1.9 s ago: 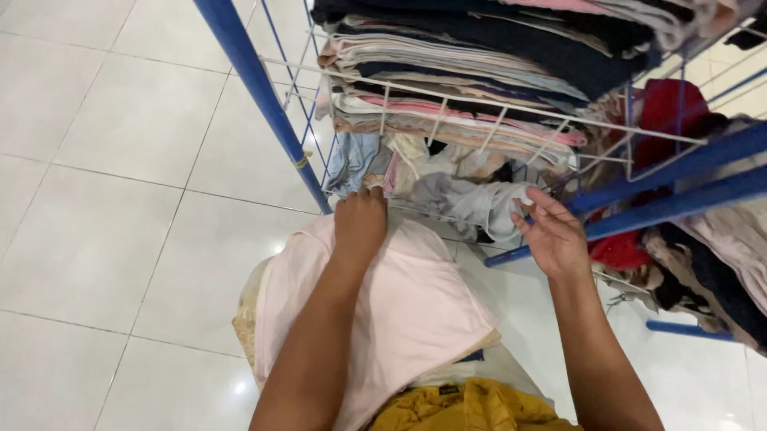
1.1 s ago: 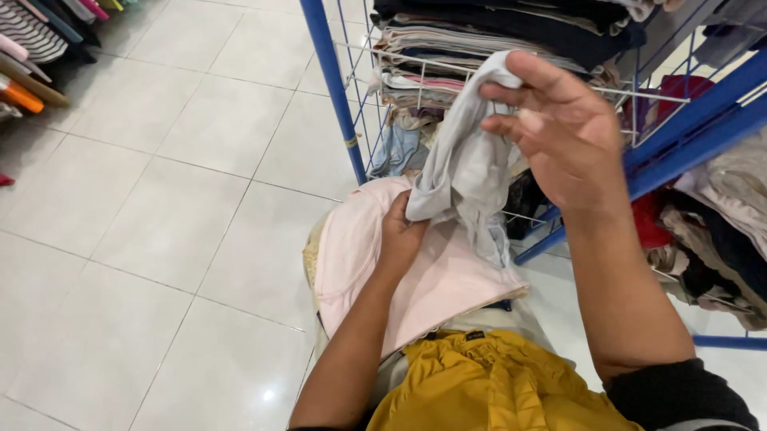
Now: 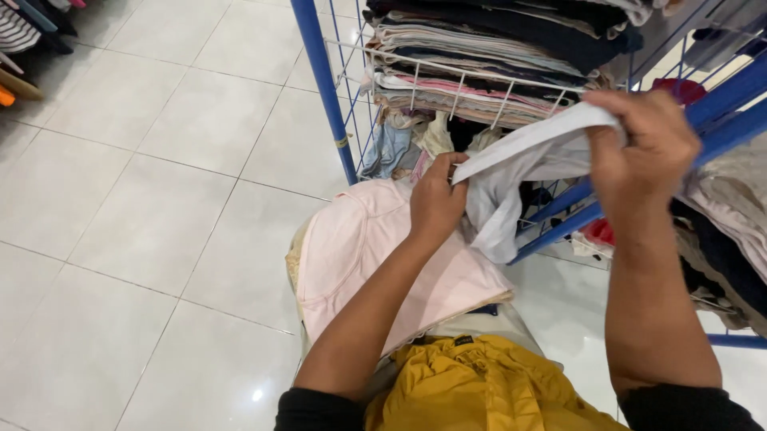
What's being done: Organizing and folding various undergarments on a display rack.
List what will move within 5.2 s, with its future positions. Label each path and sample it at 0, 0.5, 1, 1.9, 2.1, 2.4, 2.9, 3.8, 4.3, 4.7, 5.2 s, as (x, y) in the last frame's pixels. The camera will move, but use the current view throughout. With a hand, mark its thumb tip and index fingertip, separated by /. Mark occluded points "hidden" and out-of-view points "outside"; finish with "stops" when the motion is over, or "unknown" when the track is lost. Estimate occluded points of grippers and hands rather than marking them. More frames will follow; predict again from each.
pale grey underwear with floral embroidery: (509, 174) (565, 159) (413, 154) (401, 265) (391, 269) (398, 249) (409, 255) (386, 257) stops
cream underwear with lace trim: (470, 163) (470, 163) (470, 163) (470, 163) (470, 163) (470, 163) (470, 163) (453, 162) (481, 158) (527, 178) (585, 180)
left hand: (465, 176)/(462, 159) (364, 127)/(364, 114) (224, 140)/(254, 117) (316, 386)/(334, 336) (325, 386)/(329, 347) (385, 293)/(374, 251) (404, 229)/(395, 209) (446, 203)/(433, 201) (440, 200)/(434, 190) (495, 228)/(476, 176) (499, 250)/(487, 186)
right hand: (594, 108)/(590, 97) (750, 107)/(738, 94) (562, 88)/(557, 74) (545, 272)/(524, 259) (521, 297)/(505, 266) (456, 257)/(458, 217) (476, 232)/(476, 219) (489, 167)/(486, 163) (546, 172)/(540, 152) (578, 182)/(570, 151) (697, 209)/(691, 144)

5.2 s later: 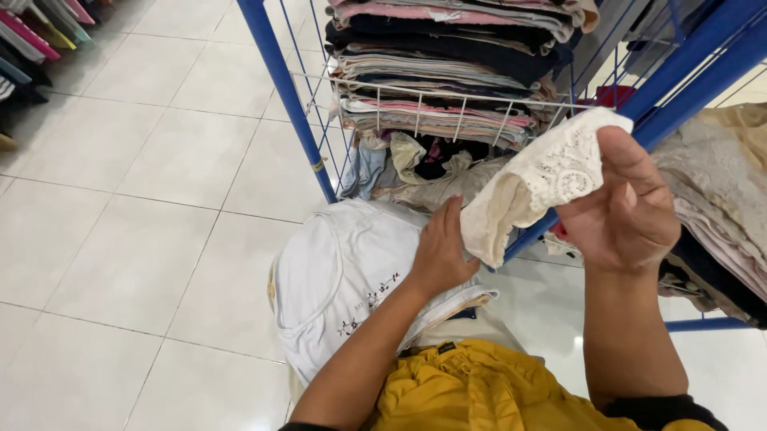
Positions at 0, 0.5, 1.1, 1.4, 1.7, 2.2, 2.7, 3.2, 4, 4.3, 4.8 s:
cream underwear with lace trim: (533, 180) (401, 240) (379, 280) (393, 278) (417, 271) (397, 287) (378, 224) (386, 283) (376, 286) (369, 292) (369, 292)
beige patterned underwear: (441, 189) (441, 189) (441, 189) (441, 189) (441, 189) (441, 189) (441, 189) (441, 189) (441, 189) (441, 189) (423, 106)
left hand: (475, 255)/(455, 196) (309, 286)/(325, 266) (291, 311)/(294, 296) (333, 275)/(338, 260) (426, 336)/(434, 311) (277, 279)/(285, 264) (275, 321)/(289, 310) (316, 393)/(332, 373) (347, 312)/(343, 279) (425, 219)/(426, 204) (431, 224)/(427, 214)
right hand: (621, 193)/(605, 139) (486, 141)/(471, 82) (454, 246)/(452, 229) (430, 247)/(417, 212) (454, 264)/(425, 261) (506, 231)/(506, 224) (505, 210)/(504, 202) (507, 278)/(498, 271) (465, 270)/(464, 250) (475, 222)/(477, 216) (468, 203)/(465, 205)

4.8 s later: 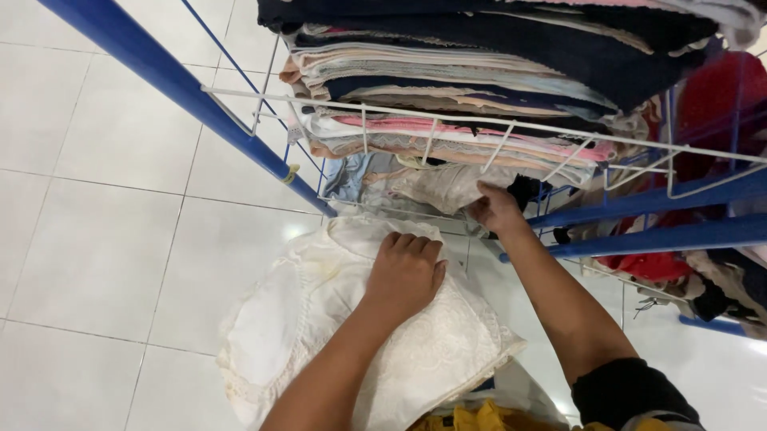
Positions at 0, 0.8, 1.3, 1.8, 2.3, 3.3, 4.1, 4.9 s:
beige patterned underwear: (446, 188) (420, 177) (386, 189) (392, 188) (391, 190) (460, 210) outside hidden
left hand: (442, 266)/(436, 250) (438, 269)/(429, 255) (437, 271)/(426, 259) (440, 273)/(430, 259) (440, 273)/(428, 263) (436, 271)/(426, 261) (543, 395)/(539, 359) outside/(631, 376)
right hand: (480, 182)/(477, 183) (430, 199)/(426, 178) (431, 202)/(447, 212) (432, 189)/(440, 188) (419, 207)/(429, 202) (553, 177)/(557, 161) (573, 362)/(560, 340) outside

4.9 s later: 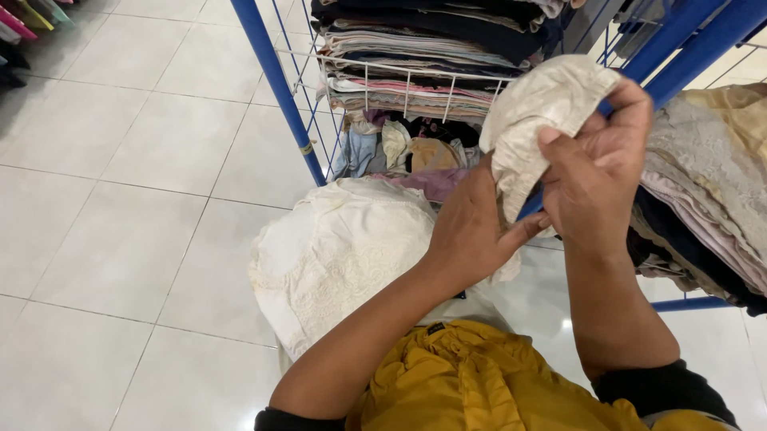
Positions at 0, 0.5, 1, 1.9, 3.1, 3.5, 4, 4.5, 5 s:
beige patterned underwear: (533, 132) (588, 123) (392, 171) (376, 255) (350, 254) stops
pink underwear with white flowers: (434, 183) (434, 183) (434, 183) (434, 183) (422, 192) (456, 170) (489, 199) (389, 225) (405, 229)
left hand: (551, 221)/(508, 151) (449, 204)/(449, 163) (246, 142)/(256, 113) (347, 368)/(342, 351) (406, 220)/(404, 200) (406, 220)/(404, 202) (405, 227)/(403, 210) (297, 236)/(329, 220) (351, 228)/(351, 231)
right hand: (548, 132)/(601, 74) (691, 102)/(710, 44) (512, 72)/(511, 47) (464, 266)/(466, 259) (467, 206)/(475, 201) (506, 146)/(494, 142) (532, 179)/(520, 175) (409, 307)/(394, 297) (409, 328)/(388, 305)

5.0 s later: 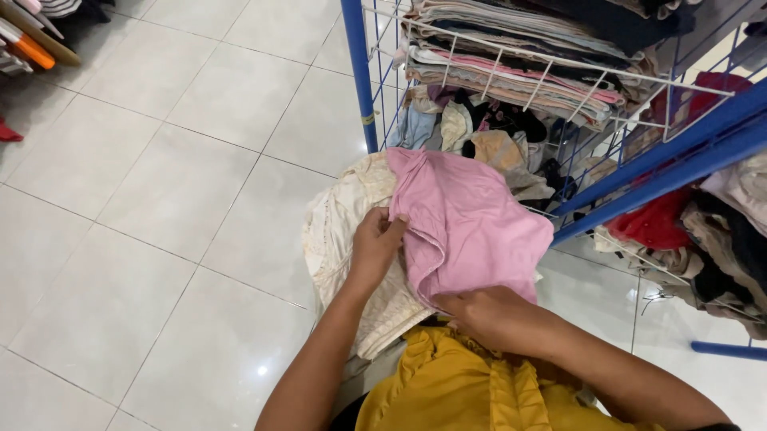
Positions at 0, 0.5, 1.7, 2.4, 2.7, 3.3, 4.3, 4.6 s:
pink underwear with white flowers: (467, 227) (469, 214) (446, 199) (415, 243) (384, 245) (369, 238) stops
yellow underwear with white lace: (503, 159) (503, 159) (503, 159) (503, 159) (503, 159) (491, 166) (558, 193) (497, 227)
left hand: (404, 216)/(402, 219) (510, 267)/(497, 235) (360, 309)/(397, 280) (385, 332)/(405, 300) (477, 216)/(491, 197) (478, 211)/(478, 200) (490, 218)/(485, 181) (454, 220)/(467, 200)
right hand: (453, 328)/(433, 301) (498, 249)/(493, 225) (563, 207)/(556, 213) (538, 242)/(532, 222) (493, 237)/(488, 221) (479, 189)/(483, 183) (618, 159)/(599, 152) (559, 151)/(548, 156)

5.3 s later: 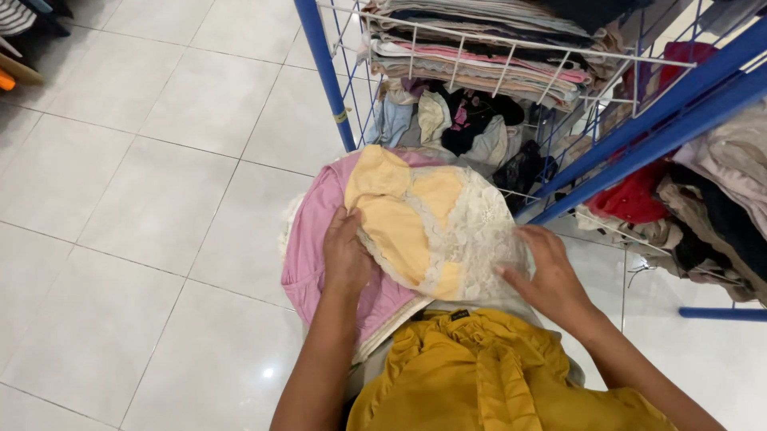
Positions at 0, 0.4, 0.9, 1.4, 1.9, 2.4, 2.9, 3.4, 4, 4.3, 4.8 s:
yellow underwear with white lace: (429, 225) (433, 229) (419, 204) (426, 196) (386, 157) (390, 243) (383, 247) (379, 265) stops
left hand: (359, 211)/(366, 196) (399, 233)/(358, 191) (429, 248)/(454, 218) (289, 164)/(280, 160) (256, 271)/(287, 238) (349, 362)/(341, 338) (387, 282)/(374, 237) (429, 180)/(424, 164) (428, 188)/(414, 182) stops
right hand: (495, 272)/(511, 231) (514, 263)/(515, 240) (483, 224)/(498, 179) (582, 155)/(563, 136) (563, 164)/(512, 136) (521, 259)/(492, 229) (463, 252)/(466, 212) (486, 197)/(498, 188) (486, 189)/(501, 167) (480, 171)/(478, 156) (486, 174)/(496, 154)

